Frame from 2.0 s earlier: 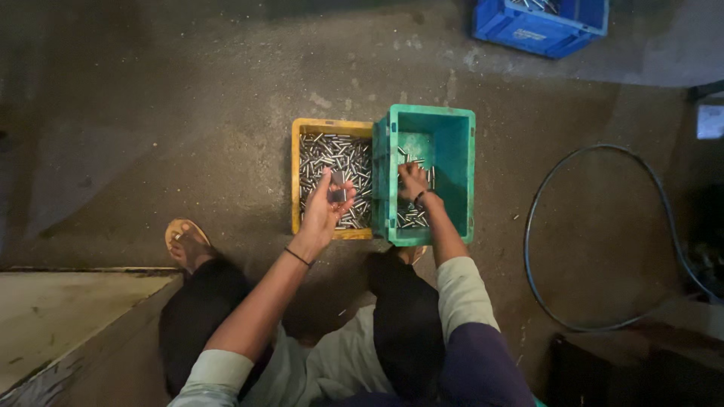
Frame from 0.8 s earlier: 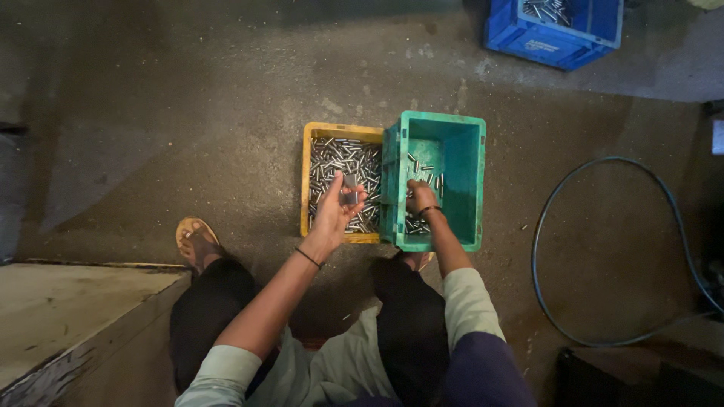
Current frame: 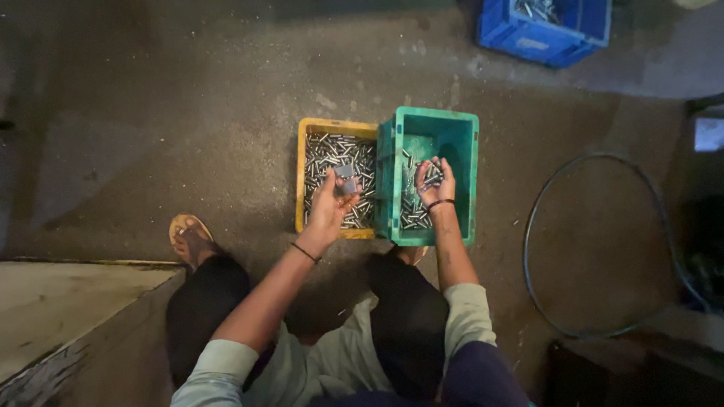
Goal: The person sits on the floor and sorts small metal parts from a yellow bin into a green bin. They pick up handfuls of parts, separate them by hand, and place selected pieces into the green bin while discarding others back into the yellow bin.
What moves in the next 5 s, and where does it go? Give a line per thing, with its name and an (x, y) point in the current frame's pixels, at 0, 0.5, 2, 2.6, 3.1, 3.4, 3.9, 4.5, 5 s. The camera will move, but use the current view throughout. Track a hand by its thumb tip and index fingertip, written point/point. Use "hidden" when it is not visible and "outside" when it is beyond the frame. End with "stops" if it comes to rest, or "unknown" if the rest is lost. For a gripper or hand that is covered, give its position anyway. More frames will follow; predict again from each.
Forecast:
slotted metal gauge plate: (345, 179) (362, 150) (351, 172) (343, 173) (330, 158) (326, 156) (340, 167) (335, 158) (329, 149)
handful of steel pins: (432, 174) (391, 170) (340, 194) (330, 196) (329, 188) (327, 186) (332, 191) stops
left hand: (328, 171)/(339, 183) (347, 155)/(362, 152) (338, 160)/(349, 177) (327, 161)/(341, 176) (314, 153)/(330, 156) (310, 153)/(327, 159) (327, 156)/(340, 170) (322, 151)/(335, 162) (325, 152)/(335, 159)
right hand: (445, 146)/(436, 147) (419, 144)/(402, 152) (369, 176)/(365, 169) (354, 174)/(351, 169) (335, 186)/(342, 181) (341, 185)/(343, 178) (355, 170)/(350, 163) (350, 167)/(346, 162) (339, 175)/(338, 159)

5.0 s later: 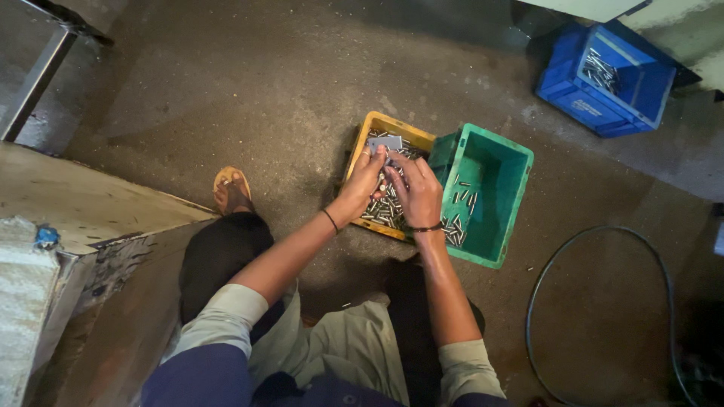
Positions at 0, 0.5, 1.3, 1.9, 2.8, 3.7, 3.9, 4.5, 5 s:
slotted metal gauge plate: (385, 146) (389, 154) (393, 161) (387, 154) (404, 172) (388, 163) (394, 166) (385, 159) (380, 153)
left hand: (382, 147)/(387, 157) (378, 147)/(385, 162) (385, 149)/(394, 167) (379, 142)/(390, 160) (395, 157)/(402, 173) (378, 148)/(386, 167) (385, 151)/(396, 171) (373, 147)/(385, 163) (368, 147)/(378, 159)
right hand: (389, 171)/(394, 156) (422, 161)/(415, 153) (441, 163)/(427, 168) (431, 161)/(428, 167) (418, 170)/(412, 172) (414, 173)/(413, 164) (419, 169)/(416, 163) (417, 170)/(405, 172) (377, 185)/(383, 176)

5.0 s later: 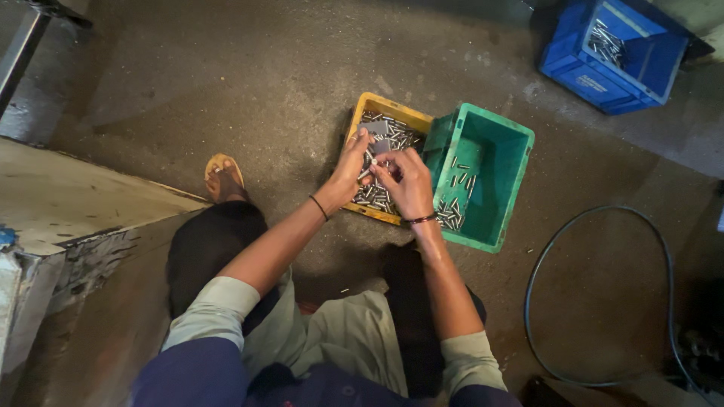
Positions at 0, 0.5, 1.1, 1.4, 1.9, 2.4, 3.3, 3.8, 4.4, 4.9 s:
slotted metal gauge plate: (376, 136) (387, 151) (393, 155) (377, 140) (373, 133) (390, 155) (370, 134) (381, 155) (376, 147) (366, 136)
left hand: (363, 130)/(373, 142) (377, 133)/(386, 154) (382, 140)/(390, 157) (366, 128)/(377, 143) (357, 129)/(371, 142) (383, 136)/(396, 158) (354, 128)/(370, 139) (374, 132)/(380, 159) (367, 127)/(377, 153) (352, 127)/(372, 143)
right hand: (373, 170)/(379, 159) (409, 155)/(406, 145) (406, 152)/(400, 154) (428, 145)/(417, 156) (369, 177)/(374, 171) (403, 158)/(398, 151) (368, 170)/(370, 167) (395, 160)/(392, 154) (419, 151)/(406, 153) (367, 179)/(376, 170)

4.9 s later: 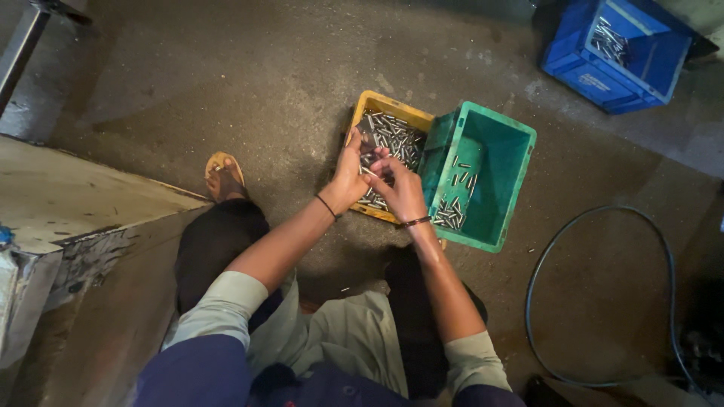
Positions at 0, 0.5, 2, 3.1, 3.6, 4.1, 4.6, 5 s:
slotted metal gauge plate: (366, 135) (376, 151) (379, 149) (370, 139) (377, 146) (373, 142) (372, 140) (381, 151)
left hand: (353, 126)/(373, 141) (366, 127)/(386, 151) (370, 126)/(385, 151) (357, 124)/(394, 138) (366, 125)/(384, 149) (363, 123)/(384, 148) (357, 123)/(390, 142) (371, 129)/(398, 151)
right hand: (368, 177)/(376, 169) (398, 158)/(393, 152) (387, 169)/(389, 158) (381, 164)/(383, 161) (397, 157)/(394, 149) (413, 151)/(402, 159) (380, 165)/(388, 161) (391, 156)/(387, 151)

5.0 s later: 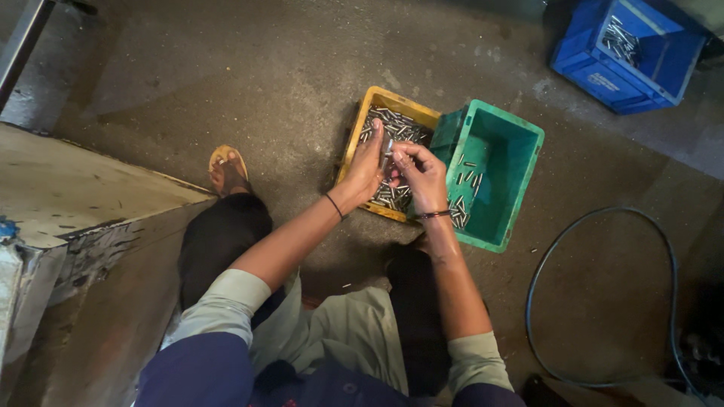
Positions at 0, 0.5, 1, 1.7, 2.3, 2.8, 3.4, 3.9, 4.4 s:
handful of steel pins: hidden hidden hidden hidden (454, 210) (454, 210) (440, 213) (434, 204) (437, 204)
left hand: (376, 125)/(403, 148) (369, 114)/(388, 142) (373, 121)/(395, 143) (378, 126)/(407, 137) (374, 125)/(390, 145) (367, 126)/(382, 133) (364, 147)/(372, 160) (369, 150)/(376, 164) (372, 149)/(382, 161)
right hand: (396, 153)/(393, 147) (390, 157)/(390, 164) (400, 158)/(399, 149) (381, 167)/(380, 164) (396, 157)/(394, 147) (442, 153)/(445, 140) (417, 207)/(445, 191) (403, 197)/(426, 179) (409, 206)/(422, 177)

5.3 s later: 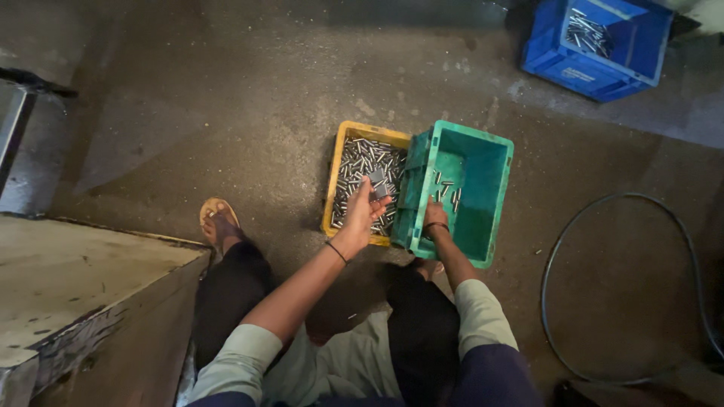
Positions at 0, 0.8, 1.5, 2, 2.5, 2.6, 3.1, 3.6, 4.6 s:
slotted metal gauge plate: (378, 184) (381, 180) (386, 179) (399, 159) (405, 140) (405, 134) (397, 123) (409, 124) (411, 140)
handful of steel pins: (436, 213) (440, 199) (462, 200) (429, 184) (398, 174) (396, 168) (385, 167) (395, 159) (391, 182)
left hand: (364, 178)/(373, 189) (366, 176)/(376, 185) (373, 176)/(383, 183) (387, 169)/(397, 169) (399, 149)/(410, 154) (396, 137)/(406, 147) (390, 128)/(401, 133) (394, 125)/(409, 137) (397, 131)/(407, 149)
right hand: (418, 205)/(426, 183) (425, 188)/(432, 180) (478, 175)/(466, 181) (452, 161)/(437, 169) (392, 177)/(391, 171) (387, 169)/(389, 161) (396, 133)/(399, 141) (395, 160)/(401, 143) (429, 149)/(426, 140)

